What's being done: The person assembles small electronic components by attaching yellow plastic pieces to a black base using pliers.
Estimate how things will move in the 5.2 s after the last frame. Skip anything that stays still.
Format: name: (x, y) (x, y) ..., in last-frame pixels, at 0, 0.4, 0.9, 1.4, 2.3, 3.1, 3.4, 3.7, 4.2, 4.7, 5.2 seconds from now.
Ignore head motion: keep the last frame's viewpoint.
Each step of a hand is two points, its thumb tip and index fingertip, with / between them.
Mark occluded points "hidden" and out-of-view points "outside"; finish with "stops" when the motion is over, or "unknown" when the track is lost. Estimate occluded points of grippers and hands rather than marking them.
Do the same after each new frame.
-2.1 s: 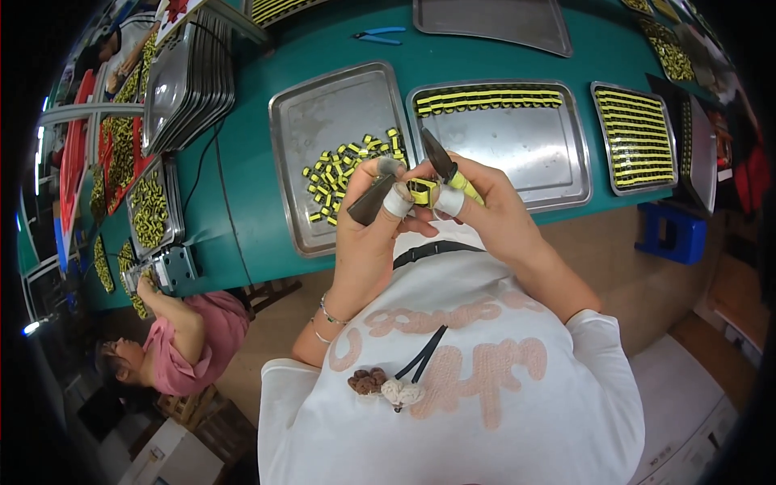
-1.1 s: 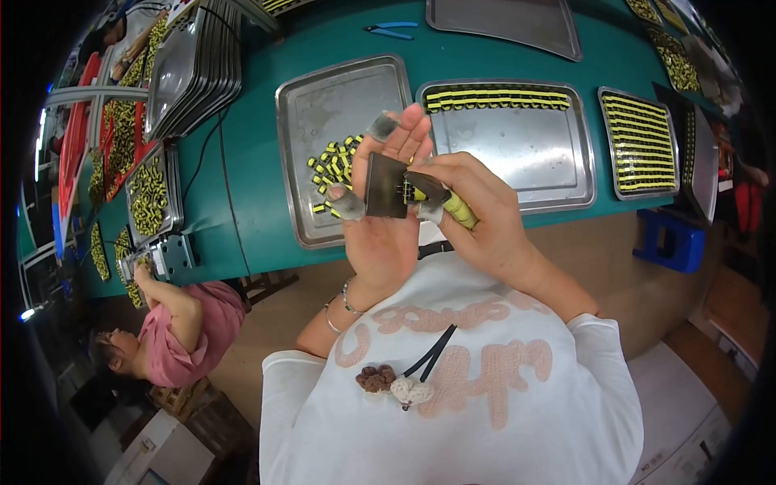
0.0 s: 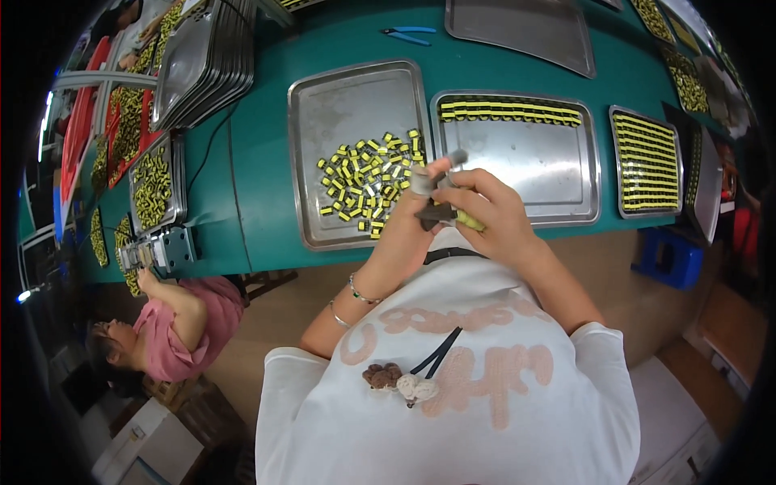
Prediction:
pliers with yellow-taped handles: (451, 215) (467, 163) (446, 130) (472, 129) (487, 220) (485, 207) (480, 207) (478, 209) (481, 182) (492, 179) (482, 211)
dark square metal plate: (427, 215) (366, 150) (346, 160) (375, 173) (403, 212) (388, 207) (386, 211) (389, 214) (396, 200) (381, 190) (404, 205)
yellow and black component: (451, 169) (456, 161) (452, 140) (449, 124) stops
yellow and black component: hidden hidden hidden (405, 166) (444, 215) (432, 189) (431, 193) (432, 195) (446, 196) (452, 196) (434, 201)
left hand: (412, 168)/(447, 158) (374, 155)/(369, 142) (358, 159)/(352, 145) (394, 167)/(403, 147) (430, 212)/(439, 184) (438, 207)/(423, 176) (438, 211)/(422, 179) (438, 211)/(419, 177) (429, 191)/(432, 173) (342, 173)/(381, 136) (324, 211)/(412, 119)
right hand: (459, 219)/(441, 196) (468, 173)/(461, 151) (453, 139)/(450, 123) (470, 143)/(471, 131) (506, 221)/(495, 205) (488, 219)/(487, 198) (491, 221)/(484, 198) (487, 223)/(485, 203) (461, 203)/(447, 174) (461, 204)/(445, 177) (452, 219)/(440, 188)

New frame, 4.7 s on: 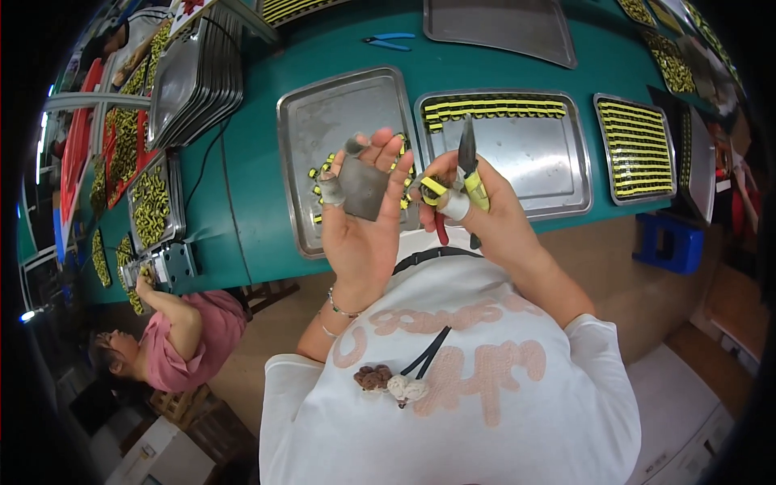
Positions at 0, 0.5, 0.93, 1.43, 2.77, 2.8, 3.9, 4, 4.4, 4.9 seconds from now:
pliers with yellow-taped handles: (469, 170) (461, 202) (460, 216) (460, 212) (462, 185) (462, 186) (471, 132) (467, 131) (454, 130) (473, 134)
dark square metal plate: (363, 189) (380, 199) (389, 202) (389, 199) (415, 190) (418, 190) hidden hidden (340, 187) (349, 164)
yellow and black component: (432, 190) (413, 196) (412, 205) (413, 205) (425, 189) (425, 189) (460, 135) (457, 132) (452, 129) (444, 124)
yellow and black component: hidden hidden hidden hidden hidden hidden hidden hidden (350, 179) (380, 149)
left hand: (324, 175)/(360, 138) (304, 208)/(385, 119) (324, 217)/(383, 121) (333, 204)/(385, 123) (384, 163)/(424, 138) (391, 163)/(426, 139) (342, 191)/(340, 176) (341, 192)/(341, 176) (356, 184)/(347, 172) (369, 154)/(375, 133)
right hand: (440, 197)/(424, 173) (435, 213)/(418, 182) (441, 216)/(421, 193) (437, 216)/(425, 193) (453, 208)/(432, 177) (454, 205)/(432, 177) (471, 143)/(469, 126) (468, 139)/(464, 122) (459, 138)/(453, 121) (463, 146)/(460, 137)

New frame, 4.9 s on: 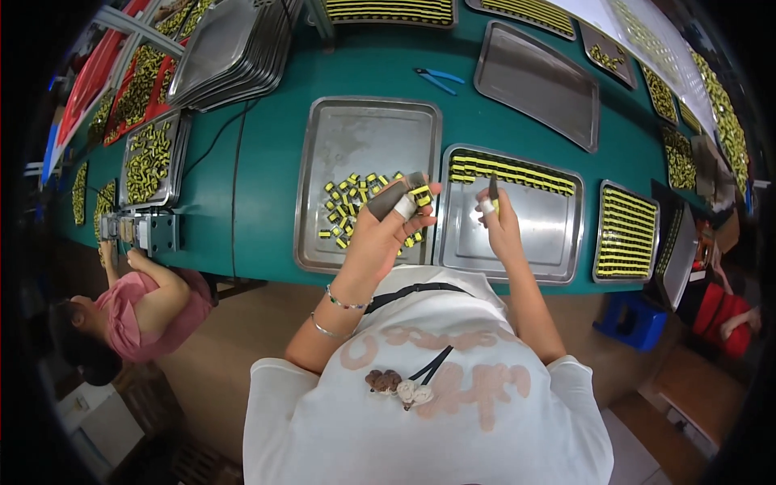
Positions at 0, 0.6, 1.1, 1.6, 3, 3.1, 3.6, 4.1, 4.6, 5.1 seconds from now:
pliers with yellow-taped handles: (493, 196) (488, 256) (494, 275) (488, 267) (509, 236) (510, 235) (504, 241) (486, 250) (481, 253) (473, 254)
dark square metal plate: (387, 200) (404, 244) (416, 260) (404, 260) (448, 243) (448, 243) (416, 226) (430, 237) (436, 243) (440, 247)
yellow and black component: (421, 196) (446, 247) (457, 271) (450, 258) (486, 250) (487, 249) (464, 238) (449, 238) stops
left hand: (411, 198)/(419, 177) (440, 252)/(442, 218) (451, 277)/(459, 243) (454, 280)/(446, 241) (474, 246)/(472, 213) (474, 245)/(471, 215) (391, 203)/(439, 174) (393, 228)/(445, 170) (406, 256)/(448, 173) (442, 215)/(465, 194)
right hand: (481, 205)/(480, 195) (495, 268)/(489, 241) (499, 276)/(498, 256) (492, 274)/(492, 254) (494, 252)/(484, 226) (496, 253)/(483, 226) (466, 257)/(470, 223) (457, 253)/(456, 226) (464, 257)/(459, 232) (470, 258)/(459, 232)

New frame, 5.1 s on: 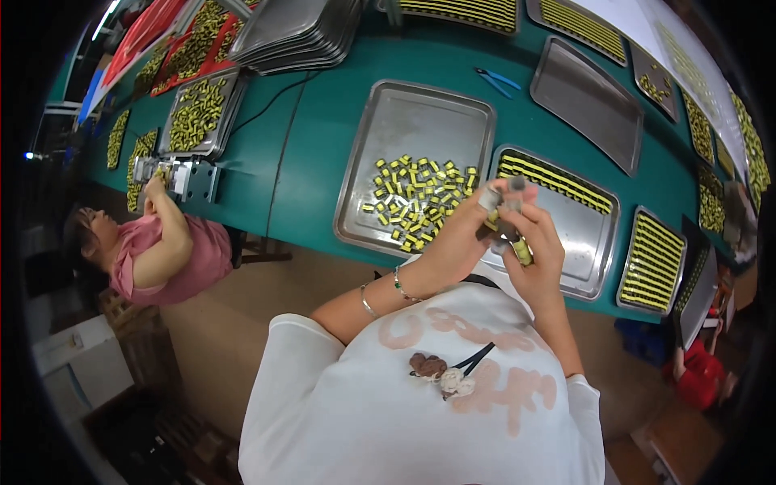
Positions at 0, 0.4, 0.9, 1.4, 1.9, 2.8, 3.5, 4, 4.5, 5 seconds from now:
pliers with yellow-taped handles: (517, 240) (510, 237) (541, 199) (535, 198) (541, 199) (520, 181) (520, 193) (520, 178) (535, 227) (533, 230)
dark square metal plate: (486, 228) hidden hidden hidden hidden (413, 189) (442, 201) (445, 220) (463, 207) (454, 213)
yellow and black component: (493, 218) (497, 221) (530, 197) (526, 199) (531, 201) hidden hidden hidden (537, 183) (537, 183)
yellow and black component: hidden hidden hidden hidden (381, 157) (430, 182) (461, 207) (468, 211) (497, 205) (488, 210)
left hand: (493, 195)/(516, 181) (485, 188)/(497, 187) (364, 171)/(379, 161) (373, 166)/(388, 155) (378, 160)/(384, 148) (421, 182)/(430, 171) (456, 207)/(466, 195) (459, 206)/(472, 198) (490, 204)/(501, 194) (497, 233)/(492, 194)
right hand: (512, 245)/(507, 215) (506, 236)/(502, 214) (533, 206)/(540, 192) (531, 207)/(534, 193) (535, 207)/(538, 193) (521, 192)/(526, 177) (525, 202)/(527, 195) (529, 205)/(532, 184) (545, 248)/(542, 223) (545, 249)/(542, 225)

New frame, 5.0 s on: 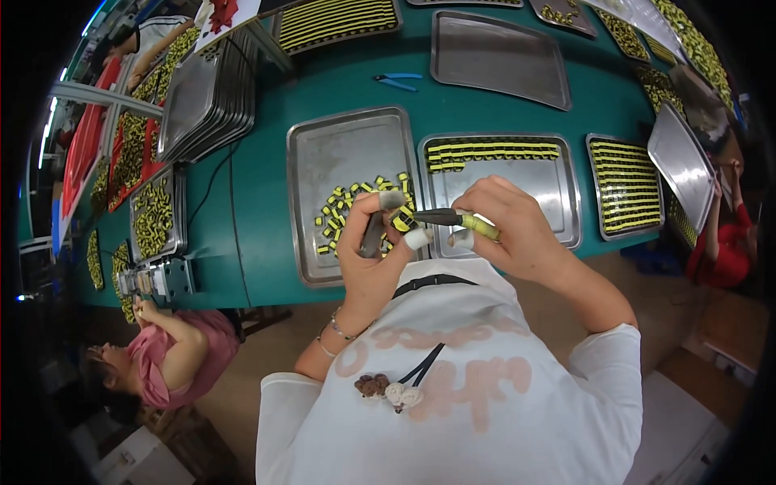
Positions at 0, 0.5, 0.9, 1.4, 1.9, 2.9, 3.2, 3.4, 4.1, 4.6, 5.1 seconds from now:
pliers with yellow-taped handles: (458, 218) (460, 219) (457, 225) (465, 221) (461, 224) (463, 203) (444, 202) (448, 198) (447, 208) (424, 240) (437, 227)
yellow and black component: (404, 219) (409, 218) (410, 225) (413, 219) (408, 223) (407, 214) (416, 220) (423, 218) (403, 219) (392, 231) (403, 234)
left hand: (423, 236)/(401, 203) (410, 228)/(410, 199) (397, 231)/(407, 201) (405, 232)/(409, 201) (421, 242)/(403, 208) (401, 225)/(403, 191) (400, 217)/(406, 186) (387, 211)/(399, 189) (305, 215)/(365, 152) (307, 237)/(364, 149) (322, 243)/(378, 156)
right hand: (479, 230)/(464, 210) (480, 232)/(464, 212) (477, 235)/(464, 215) (480, 230)/(468, 210) (477, 232)/(465, 214) (447, 226)/(443, 203) (427, 230)/(412, 210) (430, 223)/(416, 209) (423, 235)/(408, 204) (424, 245)/(403, 218) (433, 243)/(413, 221)

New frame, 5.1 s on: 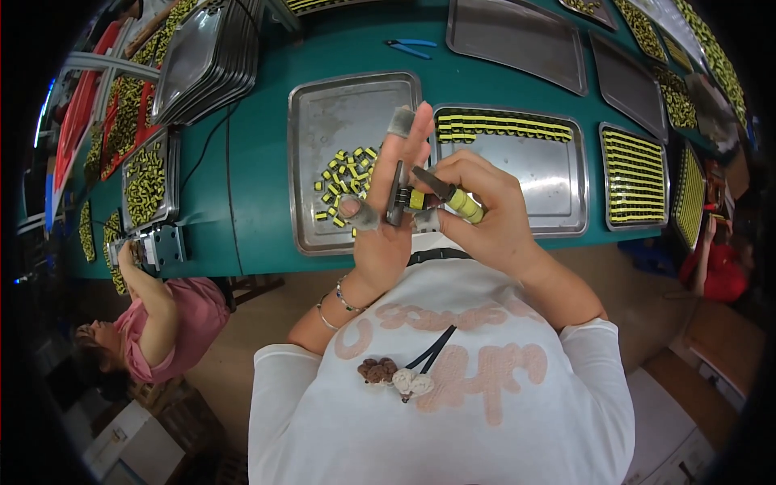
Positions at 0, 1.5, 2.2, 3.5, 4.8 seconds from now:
pliers with yellow-taped handles: (452, 195) hidden hidden (484, 177) (484, 136)
left hand: (327, 201)/(393, 113) (508, 181)/(514, 112) (517, 169)/(519, 108) (458, 138)/(473, 128) (334, 164)/(343, 154)
right hand: (446, 212)/(427, 186) (521, 172)/(512, 153) (500, 147)/(502, 123) (479, 175)/(469, 153) (487, 146)/(488, 132)

